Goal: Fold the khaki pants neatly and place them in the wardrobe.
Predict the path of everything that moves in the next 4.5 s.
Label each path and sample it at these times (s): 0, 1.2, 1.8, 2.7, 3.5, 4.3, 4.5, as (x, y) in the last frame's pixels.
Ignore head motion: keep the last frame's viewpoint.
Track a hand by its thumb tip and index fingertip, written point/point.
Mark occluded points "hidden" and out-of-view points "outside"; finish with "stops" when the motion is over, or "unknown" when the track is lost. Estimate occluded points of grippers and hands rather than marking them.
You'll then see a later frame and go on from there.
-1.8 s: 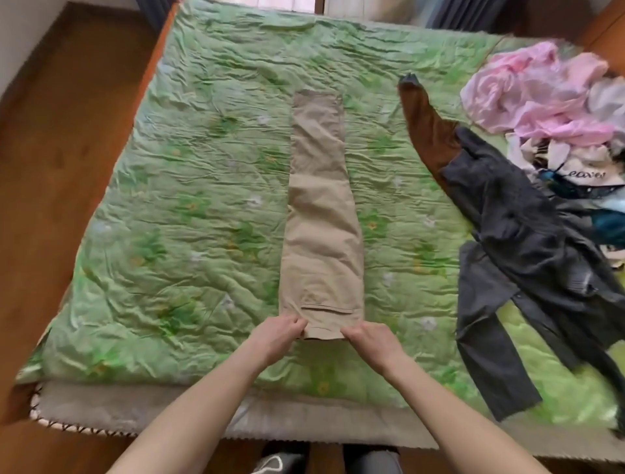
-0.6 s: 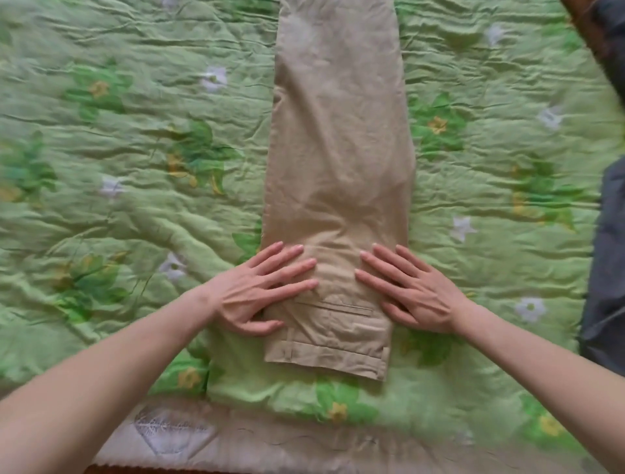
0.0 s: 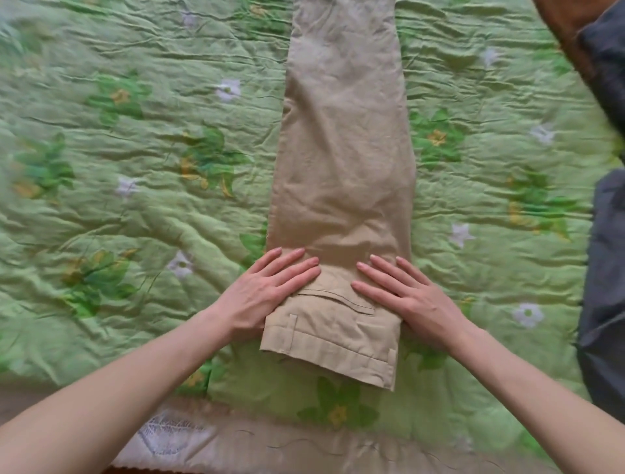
khaki pants: (342, 195) (346, 180) (348, 180) (348, 185) (357, 235) (346, 219) (347, 216)
left hand: (294, 305)/(316, 264) (290, 249)/(291, 267) (329, 265)/(324, 224) (301, 297)/(333, 242) (317, 327)/(326, 318) (297, 251)/(286, 246) (298, 255)/(272, 232)
right hand: (388, 300)/(357, 277) (397, 263)/(414, 234) (353, 259)/(380, 225) (381, 309)/(371, 247) (414, 341)/(432, 305) (397, 235)/(406, 253) (400, 237)/(428, 213)

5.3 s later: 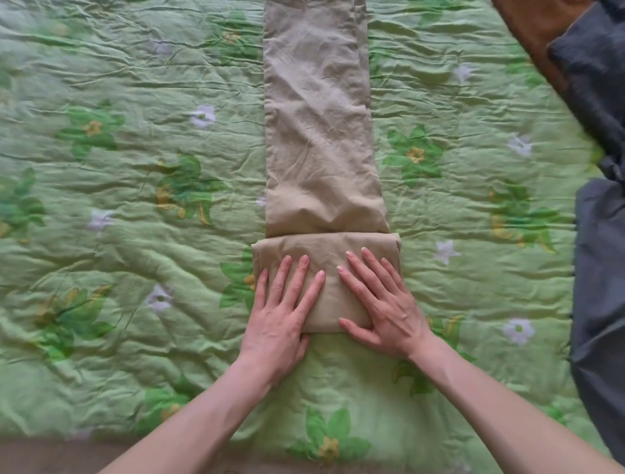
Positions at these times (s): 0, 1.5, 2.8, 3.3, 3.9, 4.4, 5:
khaki pants: (326, 244) (324, 258) (322, 233) (322, 238) (326, 254) (329, 264) (323, 248)
left hand: (299, 337)/(316, 271) (267, 283)/(273, 285) (299, 269)/(306, 231) (285, 306)/(298, 254) (292, 321)/(312, 284) (292, 274)/(267, 262) (280, 259)/(281, 216)
right hand: (341, 314)/(346, 264) (392, 267)/(408, 257) (367, 253)/(379, 216) (353, 313)/(361, 243) (386, 313)/(380, 274) (379, 280)/(412, 248) (376, 249)/(398, 220)

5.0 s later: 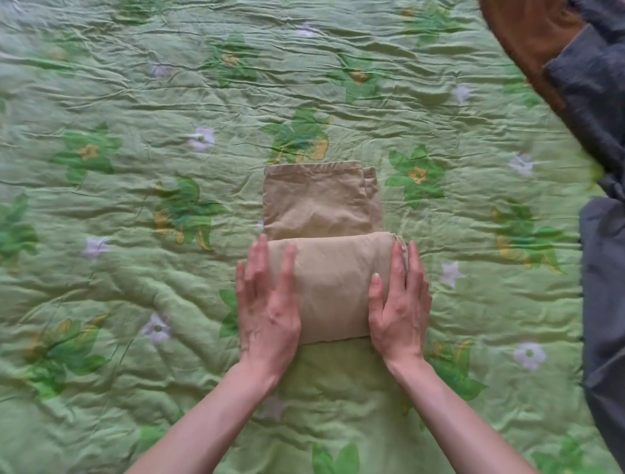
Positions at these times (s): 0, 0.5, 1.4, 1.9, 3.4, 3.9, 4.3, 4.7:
khaki pants: (327, 274) (329, 269) (336, 273) (329, 266) (327, 268) (485, 251) hidden hidden
left hand: (283, 286)/(284, 243) (326, 318)/(312, 260) (312, 314)/(317, 284) (285, 261)/(267, 248) (292, 243)/(272, 237) (369, 178)/(302, 157) unknown
right hand: (382, 274)/(403, 244) (377, 270)/(397, 236) (388, 323)/(377, 275) (377, 250)/(400, 221) (363, 249)/(374, 245) outside/(549, 229) unknown

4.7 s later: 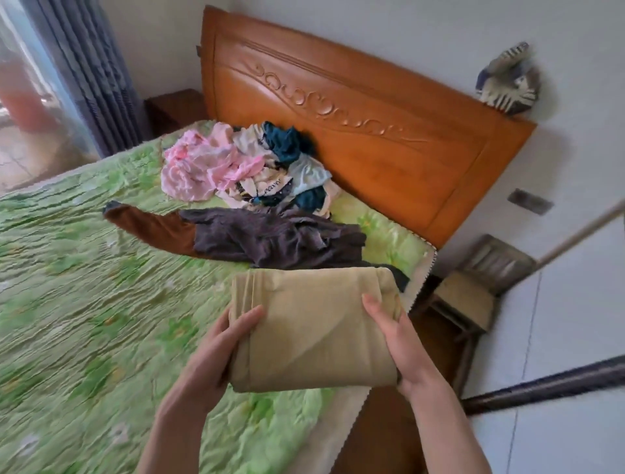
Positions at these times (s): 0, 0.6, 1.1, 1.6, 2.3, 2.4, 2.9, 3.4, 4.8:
khaki pants: (314, 329) (511, 318) outside outside outside outside outside outside outside
left hand: (267, 312)/(263, 303) (465, 274)/(454, 267) (602, 274)/(578, 268) outside outside outside outside outside unknown
right hand: (363, 296)/(358, 285) (593, 307)/(572, 298) outside outside outside outside outside outside outside

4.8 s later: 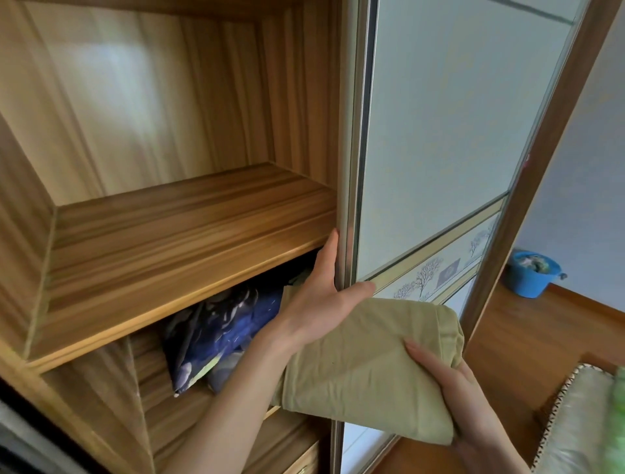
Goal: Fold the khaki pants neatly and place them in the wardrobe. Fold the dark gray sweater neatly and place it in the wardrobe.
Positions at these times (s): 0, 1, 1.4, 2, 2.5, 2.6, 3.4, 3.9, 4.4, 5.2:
khaki pants: (371, 366) (365, 335) (349, 313) (272, 203) (221, 186) (220, 201) (221, 226) (218, 226) (206, 223) hidden
white sliding wardrobe door: (444, 186) (399, 224) stops
left hand: (375, 282)/(335, 227) (342, 278)/(336, 253) (289, 291)/(277, 253) (199, 191)/(215, 202) (161, 171)/(112, 175) (163, 185)/(114, 191) (197, 211)/(181, 196) (197, 212)/(180, 197) (233, 215)/(225, 204) (561, 288)/(552, 267)
right hand: (406, 344)/(398, 335) (397, 316)/(394, 309) (387, 287)/(380, 281) (323, 172)/(308, 167) (253, 152)/(250, 158) (248, 167)/(253, 169) (233, 203)/(229, 189) (237, 207)/(232, 189) (269, 207)/(271, 186) outside

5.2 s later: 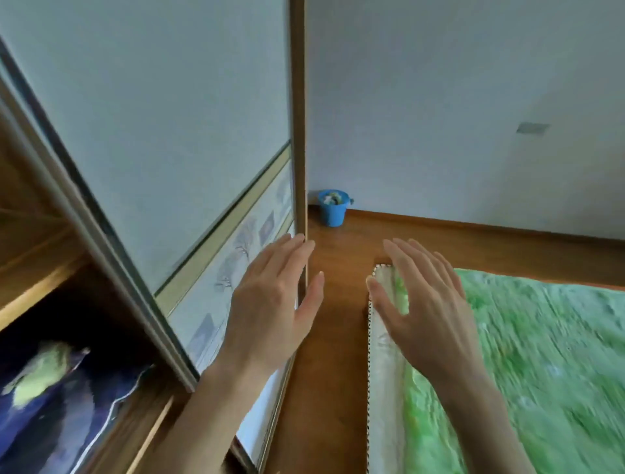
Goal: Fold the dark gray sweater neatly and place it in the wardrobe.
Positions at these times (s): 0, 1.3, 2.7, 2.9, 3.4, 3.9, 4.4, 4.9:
left hand: (318, 270)/(310, 244) outside outside outside outside outside outside outside
right hand: (373, 279)/(388, 244) outside outside outside outside outside outside outside

